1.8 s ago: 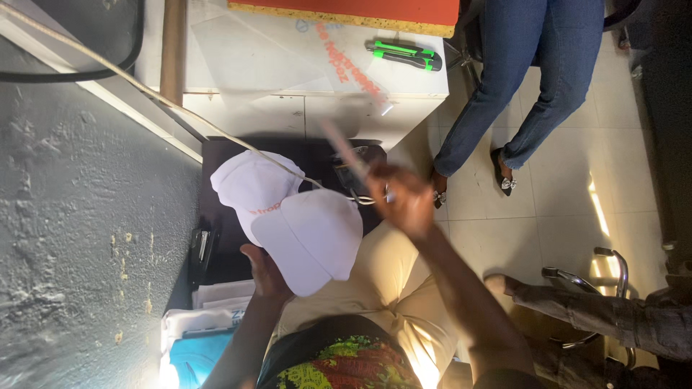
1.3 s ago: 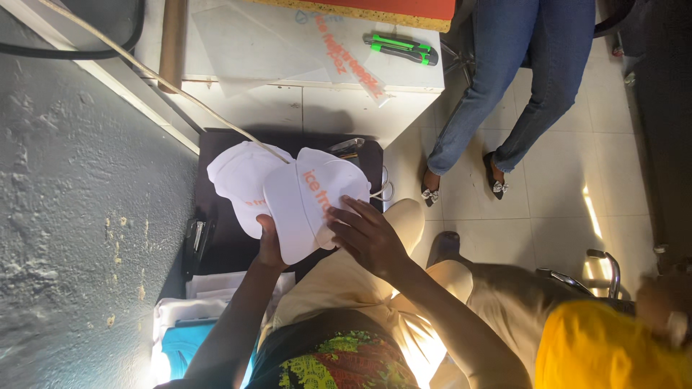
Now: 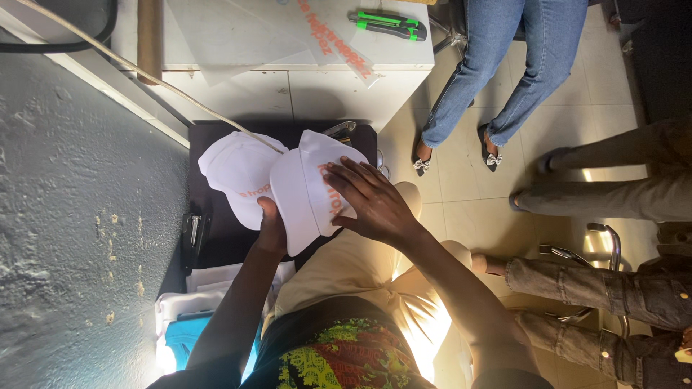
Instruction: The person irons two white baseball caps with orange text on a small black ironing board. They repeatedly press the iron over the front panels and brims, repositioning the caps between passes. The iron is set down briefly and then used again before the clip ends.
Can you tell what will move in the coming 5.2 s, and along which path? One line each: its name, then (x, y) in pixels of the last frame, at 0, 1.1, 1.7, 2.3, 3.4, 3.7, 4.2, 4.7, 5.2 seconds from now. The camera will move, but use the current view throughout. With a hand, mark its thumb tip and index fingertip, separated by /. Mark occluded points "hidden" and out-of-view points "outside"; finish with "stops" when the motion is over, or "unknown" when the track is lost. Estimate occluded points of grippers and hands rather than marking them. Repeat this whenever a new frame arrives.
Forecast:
white baseball cap: (315, 190) (317, 196) (321, 184) (319, 186) (319, 198) (320, 201) stops
left hand: (254, 199)/(324, 172) (269, 165)/(325, 157) (285, 199)/(321, 180) (289, 209)/(316, 181) (284, 199)/(313, 179) stops
right hand: (335, 224)/(324, 179) (337, 223)/(323, 169) (342, 219)/(329, 171) (342, 218)/(329, 174) (346, 232)/(324, 176) (346, 240)/(324, 180) (348, 225)/(328, 179) stops

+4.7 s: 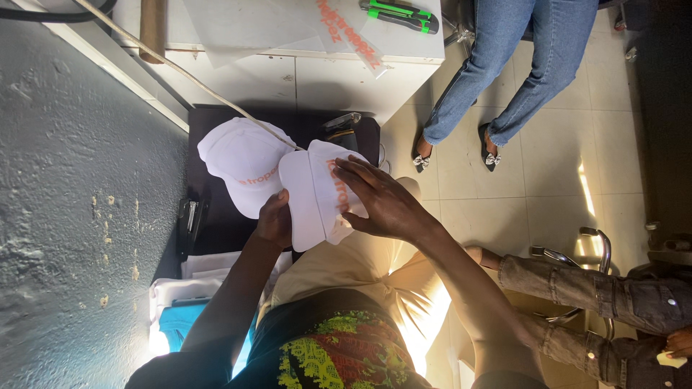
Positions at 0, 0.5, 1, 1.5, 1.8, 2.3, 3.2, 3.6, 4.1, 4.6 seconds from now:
white baseball cap: (323, 193) (323, 194) (323, 195) (322, 197) (321, 196) (317, 193) (279, 183) (274, 178) (292, 180) (296, 180)
clear transfer strip with orange text: (341, 193) (339, 195) (340, 195) (339, 196) (338, 195) (329, 192) (291, 176) (290, 169) (306, 169) (310, 169)
chrome clothes iron with gray handle: (342, 130) (342, 130) (342, 130) (342, 130) (342, 130) (342, 130) (359, 109) (341, 182) (338, 203) (342, 204)
left hand: (287, 187)/(320, 171) (287, 185)/(319, 174) (289, 182)/(319, 171) (288, 185)/(321, 174) (288, 183)/(319, 173) (271, 181)/(301, 170) (202, 180)/(251, 154) (214, 177)/(257, 143) (243, 183)/(269, 147) (252, 185)/(273, 150)
right hand: (348, 214)/(332, 171) (349, 219)/(334, 174) (346, 222)/(334, 174) (345, 228)/(336, 175) (344, 230)/(335, 173) (378, 152)/(389, 125) (374, 140)/(377, 135) (356, 198)/(372, 186) (342, 217)/(363, 212) (348, 214)/(364, 212)

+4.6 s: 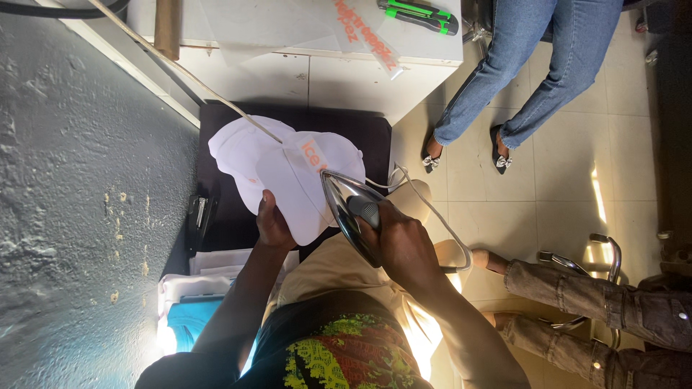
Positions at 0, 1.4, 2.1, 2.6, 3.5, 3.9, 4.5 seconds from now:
white baseball cap: (308, 184) (311, 179) (313, 181) (312, 176) (312, 174) (315, 175) (317, 171)
left hand: (264, 187)/(286, 152) (271, 195)/(294, 162) (288, 207)/(311, 178) (297, 211)/(311, 175) (302, 239)/(309, 184) (310, 241)/(315, 181) (292, 195)/(305, 165)
right hand: (360, 220)/(376, 218) (369, 218)/(384, 215) (373, 215)/(387, 214) (374, 219)/(387, 214) (359, 217)/(375, 212) (363, 212)/(377, 209) (354, 209)/(373, 204)

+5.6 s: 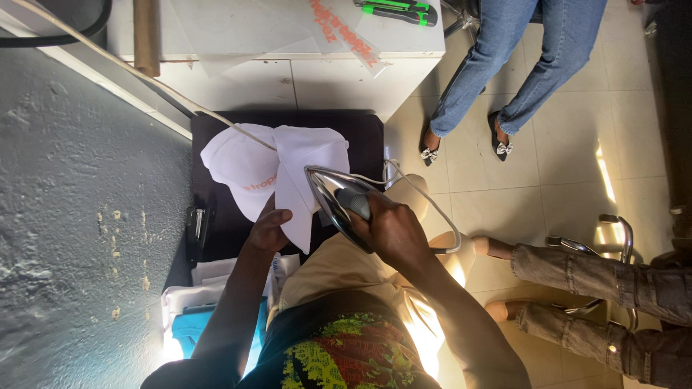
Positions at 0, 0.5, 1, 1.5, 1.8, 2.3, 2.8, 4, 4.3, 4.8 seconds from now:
white baseball cap: (308, 179) (308, 182) (308, 181) (306, 180) (308, 182) (307, 182) (290, 179) (313, 182) stops
chrome clothes iron with gray handle: (342, 205) (344, 206) (342, 208) (342, 209) (342, 212) (343, 207) (363, 208) (352, 210) stops
left hand: (290, 212)/(300, 180) (290, 215)/(300, 184) (290, 215)/(298, 184) (288, 213)/(296, 182) (290, 213)/(300, 182) (289, 214)/(299, 183) (228, 174)/(276, 157) (298, 229)/(307, 179) (297, 228)/(306, 181) (300, 232)/(307, 185)
right hand: (352, 213)/(367, 208) (354, 213)/(369, 207) (350, 215)/(366, 209) (350, 215)/(367, 210) (351, 216)/(365, 211) (350, 215)/(366, 208) (374, 213)/(386, 209) (362, 220)/(377, 212) stops

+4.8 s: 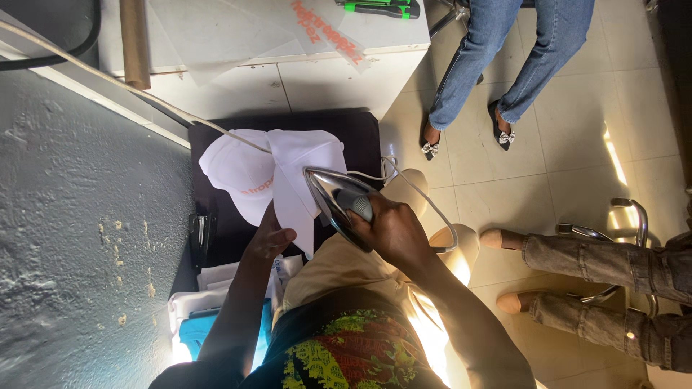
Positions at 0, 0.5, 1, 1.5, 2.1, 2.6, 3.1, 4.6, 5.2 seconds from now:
clear transfer strip with orange text: (307, 177) (307, 178) (308, 177) (310, 177) (321, 170) (318, 172) (316, 171) (315, 168) (314, 166)
left hand: (293, 232)/(298, 186) (292, 234)/(296, 187) (291, 235)/(294, 187) (279, 220)/(288, 187) (258, 198)/(295, 161) (294, 214)/(297, 178) (284, 201)/(294, 171) stops

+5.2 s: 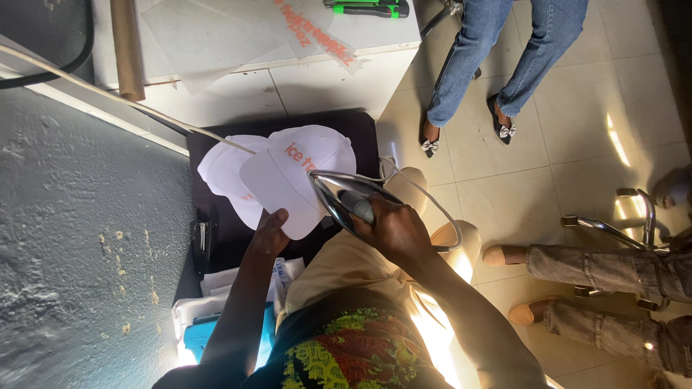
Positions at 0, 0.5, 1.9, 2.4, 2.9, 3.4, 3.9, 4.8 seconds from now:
white baseball cap: (298, 178) (293, 173) (281, 174) (300, 180) (296, 180) (293, 179) (284, 169) (289, 175)
clear transfer strip with orange text: (309, 168) (305, 163) (289, 161) (304, 163) (306, 159) (302, 158) (292, 154) (299, 159)
left hand: (284, 208)/(286, 176) (252, 192)/(272, 168) (234, 200)/(268, 156) (267, 193)/(284, 162) (259, 192)/(289, 161) (248, 188)/(284, 157) (259, 178)/(285, 155) (268, 183)/(295, 164)
right hand: (354, 217)/(371, 206) (359, 221)/(378, 212) (363, 225)/(378, 216) (354, 220)/(373, 211) (350, 218)/(368, 212) (347, 224)/(365, 214) (360, 222)/(376, 214) (351, 225)/(369, 222)

